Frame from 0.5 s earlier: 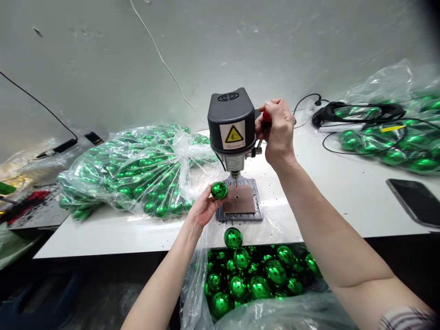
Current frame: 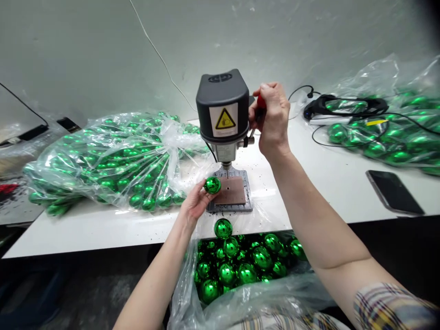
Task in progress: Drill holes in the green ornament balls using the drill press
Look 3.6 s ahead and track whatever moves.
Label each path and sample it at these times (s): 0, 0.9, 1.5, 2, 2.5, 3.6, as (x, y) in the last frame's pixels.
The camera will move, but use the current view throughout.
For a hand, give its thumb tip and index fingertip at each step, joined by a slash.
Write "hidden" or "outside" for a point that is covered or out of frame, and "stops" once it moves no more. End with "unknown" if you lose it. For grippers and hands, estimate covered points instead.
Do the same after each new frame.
shiny green ornament ball: (212, 186) (202, 185) (200, 191) stops
open clear plastic bag of green balls: (242, 270) (242, 270) (243, 273) (248, 291) (248, 293) (233, 269)
left hand: (205, 179)/(209, 179) (207, 190)/(209, 181) (194, 246)/(187, 249) (187, 242)/(178, 234) outside outside
right hand: (271, 75)/(254, 96) (278, 62)/(254, 92) (312, 248)/(313, 241) (332, 253)/(335, 260) (262, 250)/(255, 217) (229, 265)/(218, 254)

